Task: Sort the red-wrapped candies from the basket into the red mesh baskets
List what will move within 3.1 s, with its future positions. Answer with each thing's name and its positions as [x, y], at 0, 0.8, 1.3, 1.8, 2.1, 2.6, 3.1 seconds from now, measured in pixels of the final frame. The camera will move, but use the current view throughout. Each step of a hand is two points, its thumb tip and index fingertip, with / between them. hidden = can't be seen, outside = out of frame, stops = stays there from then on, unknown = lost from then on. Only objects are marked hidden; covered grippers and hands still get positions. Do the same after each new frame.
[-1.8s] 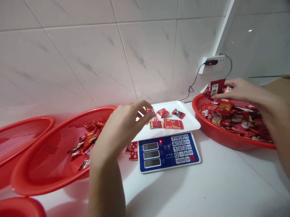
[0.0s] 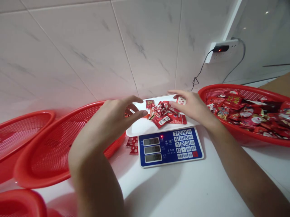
left hand: [148, 111]/[145, 106] [154, 107]/[151, 105] [159, 108]/[159, 101] [160, 108]/[159, 103] [166, 122]/[152, 88] [172, 126]/[168, 98] [175, 119]/[171, 103]
right hand: [170, 102]/[167, 92] [183, 94]/[175, 71] [188, 89]/[182, 70] [186, 90]/[180, 72] [179, 118]/[176, 94] [168, 124]/[160, 103] unknown

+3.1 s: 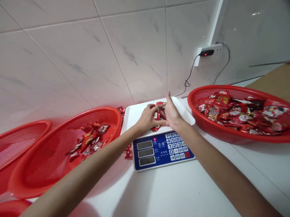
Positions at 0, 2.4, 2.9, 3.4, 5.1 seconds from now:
bunch of red-wrapped candies: [159, 115] [161, 115] [163, 116] [165, 120] hidden

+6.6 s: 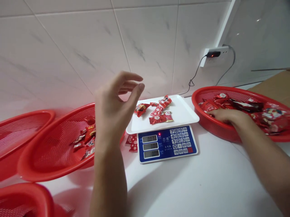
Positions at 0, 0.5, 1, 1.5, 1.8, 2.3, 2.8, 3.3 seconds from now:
shiny red and gold candies: hidden [214, 91] [167, 100] [175, 92] [173, 94] [173, 93] hidden hidden
left hand: [142, 87]/[144, 82] [143, 89]/[145, 85] [158, 107]/[156, 98] [155, 103]/[153, 96] [155, 103]/[153, 96] [154, 103]/[153, 96] [153, 103]/[152, 97] [167, 105]/[166, 95]
right hand: [212, 121]/[203, 117] [205, 100]/[201, 91] [163, 102]/[161, 92] [170, 96]/[165, 84] [168, 98]/[164, 86] [169, 96]/[163, 88] [169, 98]/[165, 87] [232, 123]/[225, 121]

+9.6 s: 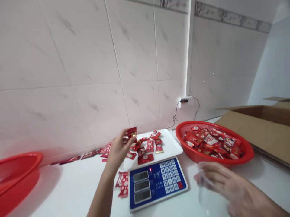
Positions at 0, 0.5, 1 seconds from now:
dark red candy with gold print: [131, 133] [140, 140] [120, 187]
left hand: [137, 138]/[134, 134] [144, 144]/[142, 137] [126, 188]/[118, 176]
right hand: [226, 216]/[194, 175] [261, 182]/[258, 175] unknown

